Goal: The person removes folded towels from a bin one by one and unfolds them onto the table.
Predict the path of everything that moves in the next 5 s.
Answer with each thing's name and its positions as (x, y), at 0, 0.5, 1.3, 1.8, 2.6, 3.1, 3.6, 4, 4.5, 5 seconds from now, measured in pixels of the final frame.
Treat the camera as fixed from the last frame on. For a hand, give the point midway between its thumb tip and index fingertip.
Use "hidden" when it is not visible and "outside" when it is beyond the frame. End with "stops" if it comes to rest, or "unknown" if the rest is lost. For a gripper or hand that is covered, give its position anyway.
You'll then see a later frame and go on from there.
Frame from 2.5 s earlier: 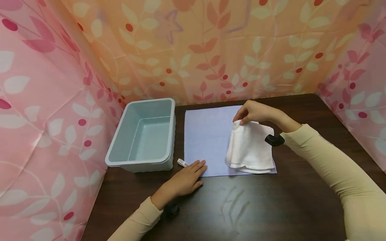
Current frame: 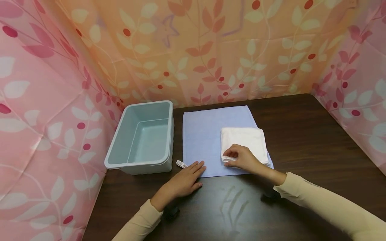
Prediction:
right hand: (224, 162) (225, 158) (228, 147) (229, 117) (223, 119) (251, 115) (250, 118) (251, 114) (252, 118) (251, 109)

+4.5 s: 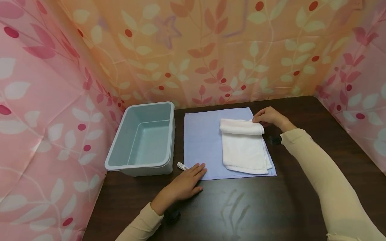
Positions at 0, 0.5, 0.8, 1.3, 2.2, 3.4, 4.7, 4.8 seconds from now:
left hand: (204, 180) (204, 180) (204, 180) (204, 180) (218, 172) (229, 162) (233, 182) (231, 177)
right hand: (253, 120) (253, 111) (252, 110) (252, 113) (243, 120) (241, 119) (243, 120) (246, 119)

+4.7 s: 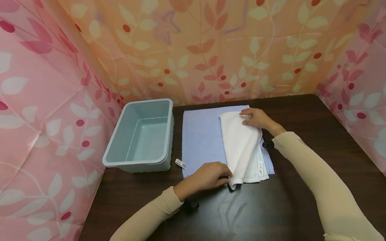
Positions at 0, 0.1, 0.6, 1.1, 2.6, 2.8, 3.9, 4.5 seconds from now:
white towel: (242, 147) (243, 147) (243, 147) (243, 147) (249, 151) stops
left hand: (230, 181) (228, 175) (224, 170) (223, 170) (224, 170) (224, 170) (224, 171) (227, 174)
right hand: (242, 118) (245, 117) (263, 143) (259, 151) (269, 164) (269, 164) (276, 162) (258, 114)

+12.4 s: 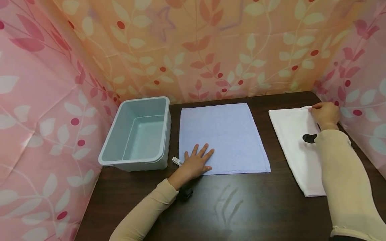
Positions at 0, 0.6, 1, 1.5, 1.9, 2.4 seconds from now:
white towel: (305, 150) (307, 152) (303, 156) (292, 150) stops
right hand: (313, 108) (286, 108) (255, 117) (243, 127) (271, 114) (294, 126)

